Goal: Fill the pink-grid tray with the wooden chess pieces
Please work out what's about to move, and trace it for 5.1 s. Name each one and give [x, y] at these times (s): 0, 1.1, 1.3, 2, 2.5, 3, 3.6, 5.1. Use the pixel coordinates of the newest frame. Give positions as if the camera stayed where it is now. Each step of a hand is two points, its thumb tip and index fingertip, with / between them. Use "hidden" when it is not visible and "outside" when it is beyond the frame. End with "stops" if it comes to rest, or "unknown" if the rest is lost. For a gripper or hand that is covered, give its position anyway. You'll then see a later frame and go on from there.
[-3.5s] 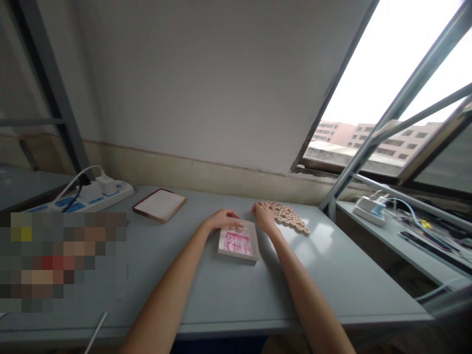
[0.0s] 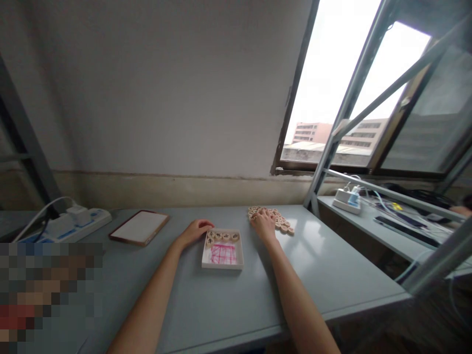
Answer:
round wooden chess piece: [253, 218] [219, 244] stops
round wooden chess piece: hidden hidden hidden [250, 219] [243, 216] [226, 238] [226, 240] [225, 244]
right hand: [254, 220]/[255, 218] [222, 248]/[218, 239] [222, 245]/[221, 231] [250, 221]/[249, 214] [238, 221]/[238, 214] [230, 246]/[221, 236] [233, 245]/[226, 232] unknown

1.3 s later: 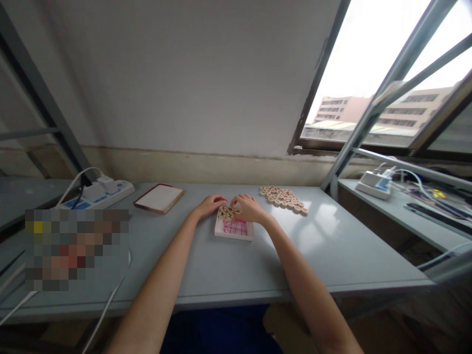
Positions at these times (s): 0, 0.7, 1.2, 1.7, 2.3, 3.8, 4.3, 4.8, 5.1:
white tray with pink grid: [235, 223] [235, 223] [235, 223] [235, 223] [235, 223] [235, 223] [235, 223] [235, 223] [227, 216]
round wooden chess piece: hidden [262, 197] [255, 193] [238, 213] [238, 214] [237, 217] [237, 217] hidden hidden
left hand: [227, 202]/[228, 203] [228, 204]/[229, 204] [227, 205]/[229, 206] [227, 204]/[228, 206] [226, 204]/[229, 205] [228, 203]/[228, 200] [228, 204]/[226, 205] [224, 202]/[223, 201] [238, 201]/[234, 187]
right hand: [234, 218]/[233, 206] [262, 199]/[261, 192] [250, 197]/[250, 191] [241, 220]/[233, 210] [245, 219]/[238, 207] unknown

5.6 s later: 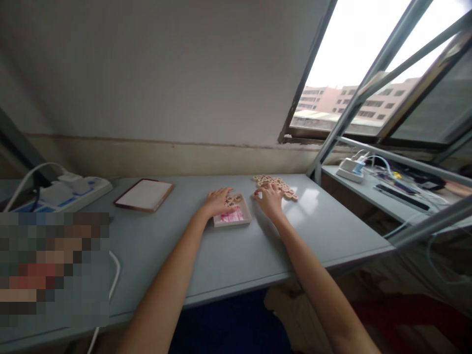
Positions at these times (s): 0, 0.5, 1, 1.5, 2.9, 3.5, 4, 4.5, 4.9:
round wooden chess piece: [257, 195] [240, 198] stops
round wooden chess piece: hidden hidden hidden [265, 195] [223, 206] [220, 210] stops
left hand: [236, 208]/[233, 188] [235, 206]/[235, 191] [236, 207]/[234, 191] [234, 208]/[234, 191] [224, 191]/[226, 188] [225, 194]/[227, 192] stops
right hand: [255, 190]/[256, 191] [240, 202]/[242, 197] [246, 196]/[246, 195] [263, 194]/[269, 188] [226, 214]/[223, 207] [222, 220]/[219, 214] [221, 218]/[217, 212] [221, 219]/[218, 212] [223, 214]/[221, 208]

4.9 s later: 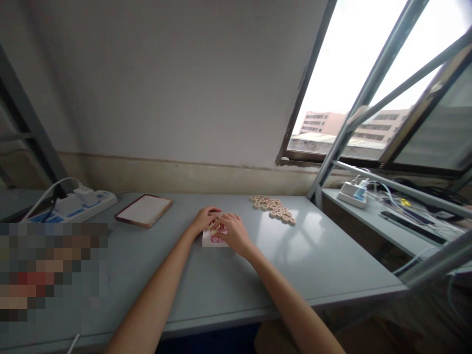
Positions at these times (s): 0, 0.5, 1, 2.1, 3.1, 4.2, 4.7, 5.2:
round wooden chess piece: hidden hidden hidden [254, 211] [227, 227] [217, 230] stops
right hand: [215, 234]/[214, 228] [211, 238]/[210, 234] [212, 232]/[209, 227] [256, 213]/[252, 209] [225, 229]/[227, 229] [231, 220]/[233, 226] [232, 216]/[233, 219] [231, 218]/[231, 220]

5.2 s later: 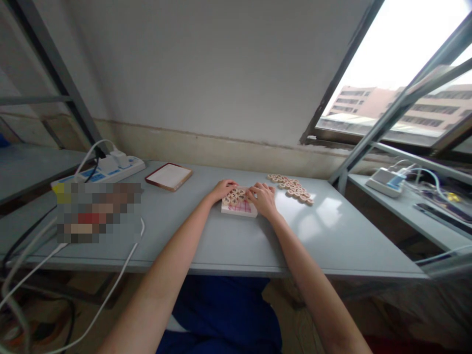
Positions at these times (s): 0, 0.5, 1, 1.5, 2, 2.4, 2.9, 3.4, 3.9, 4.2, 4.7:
round wooden chess piece: hidden [276, 185] [266, 194] [259, 196] [245, 200] stops
round wooden chess piece: hidden hidden hidden hidden hidden hidden [282, 189] [274, 196] [262, 192] [252, 199] [251, 202]
right hand: [248, 190]/[248, 193] [275, 182]/[274, 177] [267, 193]/[267, 193] [258, 199]/[259, 195] [245, 203]/[247, 199] [258, 191]/[256, 196] [283, 189]/[280, 184] [276, 195]/[272, 191] [260, 195]/[259, 190] [251, 203]/[250, 198] [250, 204]/[252, 201]

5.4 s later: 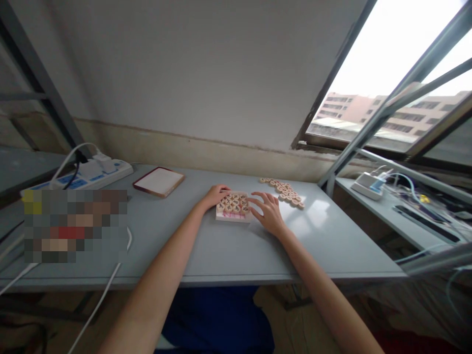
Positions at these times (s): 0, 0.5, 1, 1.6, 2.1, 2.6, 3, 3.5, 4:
round wooden chess piece: hidden hidden hidden hidden [269, 187] [268, 188] [237, 194] [222, 210] [221, 212]
left hand: [229, 192]/[231, 191] [229, 192]/[231, 191] [230, 192]/[231, 191] [229, 191]/[232, 191] [230, 189]/[232, 189] [226, 187]/[225, 191] [223, 188]/[222, 188] stops
right hand: [250, 208]/[246, 201] [248, 205]/[244, 196] [259, 191]/[258, 184] [266, 185]/[261, 180] [270, 190]/[263, 186] [266, 189]/[265, 187] [234, 198]/[235, 192] [223, 214]/[219, 206] [223, 217]/[217, 209]

